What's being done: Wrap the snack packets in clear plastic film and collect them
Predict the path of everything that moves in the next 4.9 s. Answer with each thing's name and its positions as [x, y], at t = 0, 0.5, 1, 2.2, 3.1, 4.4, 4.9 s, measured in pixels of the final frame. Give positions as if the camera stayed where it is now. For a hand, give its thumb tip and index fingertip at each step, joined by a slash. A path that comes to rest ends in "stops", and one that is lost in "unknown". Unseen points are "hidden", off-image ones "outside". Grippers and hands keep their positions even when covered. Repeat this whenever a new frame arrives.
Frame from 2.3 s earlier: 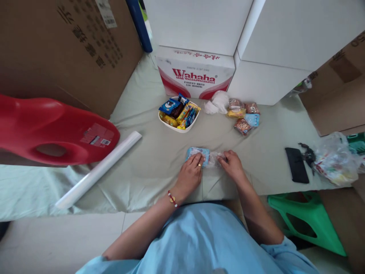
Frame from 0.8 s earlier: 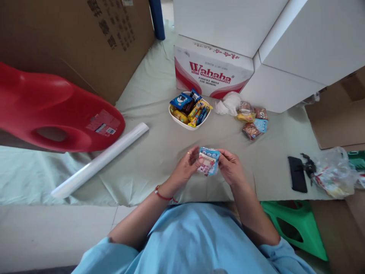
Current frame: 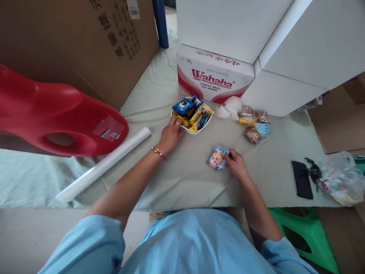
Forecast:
white plastic bowl: [192, 119] [215, 119] [210, 104] [219, 163] stops
wrapped blue and pink snack packet: [218, 158] [223, 162] [226, 164] [225, 152] stops
wrapped brown square snack packet: [253, 135] [253, 135] [253, 135] hidden [244, 152] [215, 169] hidden
wrapped light blue snack packet: [263, 129] [263, 129] [263, 129] [263, 129] [263, 129] hidden [227, 166]
bunch of yellow and blue snack packets: [192, 113] [210, 107] hidden [209, 111] stops
left hand: [184, 132]/[185, 126] [203, 123]/[195, 123] [198, 119]/[197, 122] [191, 174]/[197, 167] [188, 166]/[191, 165] [212, 173]/[219, 169] [213, 172]/[219, 169]
right hand: [222, 153]/[224, 157] [226, 159]/[225, 160] [231, 159]/[227, 160] [245, 135]/[241, 133] [246, 154]/[245, 148] unknown

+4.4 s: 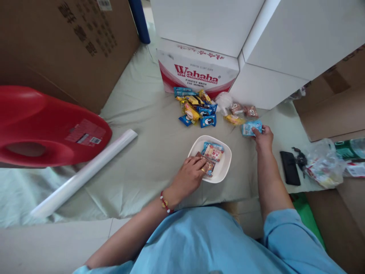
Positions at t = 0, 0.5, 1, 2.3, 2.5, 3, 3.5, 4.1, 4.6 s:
wrapped brown square snack packet: [206, 166] hidden hidden [199, 168] [199, 168] [199, 168] [199, 168] hidden hidden
wrapped yellow snack packet: [234, 119] [234, 119] [234, 119] [204, 152] [201, 155] [201, 150] stops
small wrapped reddish-brown snack: [237, 110] [237, 110] [237, 110] [237, 110] [237, 110] [237, 121] [237, 133] [216, 147] [217, 147]
small wrapped reddish-brown snack: [251, 112] [251, 112] [251, 112] [251, 112] [251, 112] [251, 112] [251, 112] [248, 110] [239, 127]
left hand: [203, 170]/[211, 166] [204, 170]/[211, 166] [211, 172]/[216, 165] [185, 162]/[190, 155] [196, 167]/[203, 161] [198, 166]/[204, 161] [181, 157]/[182, 149] [216, 163]/[224, 159] [215, 165]/[225, 159]

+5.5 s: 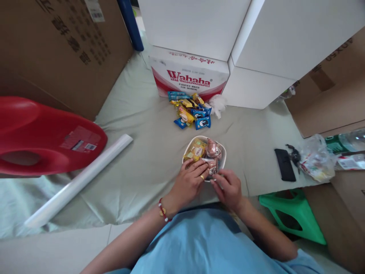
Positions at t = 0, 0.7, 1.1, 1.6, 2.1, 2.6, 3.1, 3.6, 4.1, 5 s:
white plastic bowl: [204, 158] [260, 125] [257, 115] stops
wrapped yellow snack packet: [196, 149] [254, 116] [253, 106] stops
clear plastic film sheet: hidden hidden hidden [217, 106] [208, 162] [206, 161] [206, 168] [201, 170] [206, 169] [196, 163]
left hand: [204, 177]/[213, 171] [161, 173]/[167, 168] [165, 174]/[167, 171] [169, 177]/[171, 178] [206, 169]/[205, 169] [202, 169]/[197, 173] [203, 174]/[199, 165] [190, 159]/[190, 167] [193, 164]/[196, 170] [180, 169]/[182, 174]
right hand: [212, 179]/[207, 173] [257, 138]/[257, 137] [248, 122]/[250, 117] [220, 116]/[220, 114] [213, 162]/[213, 160] [218, 157]/[218, 159] [221, 157]/[221, 161] [229, 154]/[228, 156] [212, 163]/[212, 166] [205, 164]/[207, 167]

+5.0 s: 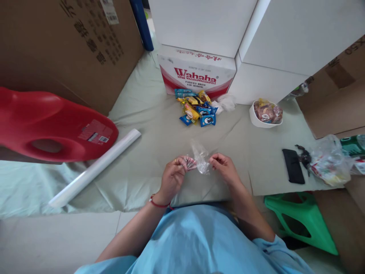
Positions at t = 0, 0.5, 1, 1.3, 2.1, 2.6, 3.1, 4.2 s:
clear plastic film sheet: [199, 158] [200, 165] [201, 165] [204, 164] [212, 167] [210, 158] [201, 154] [206, 169]
left hand: [183, 163]/[185, 168] [199, 165]/[198, 158] [198, 148]/[193, 156] [199, 151]/[199, 156] [193, 154]/[194, 164] [194, 163]/[184, 175] [187, 155]/[196, 172] [200, 154]/[194, 158]
right hand: [208, 159]/[209, 163] [213, 177]/[212, 183] [213, 194]/[208, 192] [212, 171]/[211, 169] [243, 166]/[235, 170] [227, 143]/[226, 146] [210, 154]/[216, 142] [224, 157]/[223, 159]

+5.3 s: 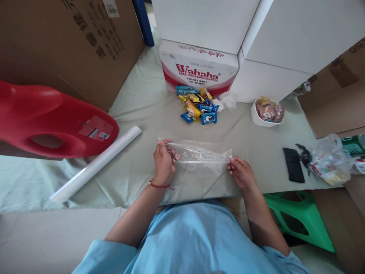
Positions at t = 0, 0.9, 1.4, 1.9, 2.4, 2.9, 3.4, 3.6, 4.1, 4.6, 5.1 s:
clear plastic film sheet: [198, 156] [206, 152] [205, 149] [209, 154] [202, 155] stops
slim turquoise snack packets: [185, 90] [185, 90] [185, 90] [185, 90] [185, 90] [183, 86] [180, 82] [195, 97] [195, 146] [197, 149] [205, 154]
left hand: [161, 137]/[172, 141] [182, 151]/[181, 158] [177, 157]/[183, 151] [196, 155]/[193, 138] [193, 156]/[192, 141] [192, 156]/[192, 141] [192, 156]/[191, 142] [192, 156]/[189, 139] [192, 156]/[185, 137] [191, 155]/[191, 141] [192, 155]/[191, 140]
right hand: [231, 159]/[231, 164] [235, 138]/[237, 142] [242, 125]/[242, 126] [240, 162]/[240, 160] [217, 162]/[213, 153] [194, 89]/[193, 84] [188, 83]/[189, 85] [200, 103]/[201, 102] [201, 148]/[200, 146] [198, 154]/[194, 143] [204, 154]/[203, 152]

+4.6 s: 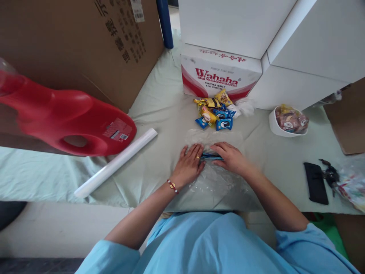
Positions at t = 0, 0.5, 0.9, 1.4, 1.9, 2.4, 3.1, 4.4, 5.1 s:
clear plastic film sheet: [214, 165] [214, 165] [214, 165] [213, 163] [214, 156] [213, 150] [217, 155] [223, 158] [212, 153]
slim turquoise snack packets: [210, 156] [218, 162] [214, 158] [216, 159] [216, 159] [217, 157] [215, 155] [216, 155] [211, 152]
left hand: [204, 162]/[204, 147] [204, 162]/[204, 146] [203, 161]/[205, 147] [193, 178]/[201, 166] [189, 159]/[188, 162] [203, 169]/[215, 163] [211, 166]/[218, 163] [217, 168]/[221, 161] [211, 171]/[218, 166]
right hand: [211, 161]/[208, 149] [217, 162]/[216, 160] [213, 160]/[209, 151] [235, 190]/[231, 178] [236, 157]/[234, 158] [220, 139]/[215, 134] [219, 160]/[214, 160] [236, 159]/[240, 154] [215, 152]/[214, 153]

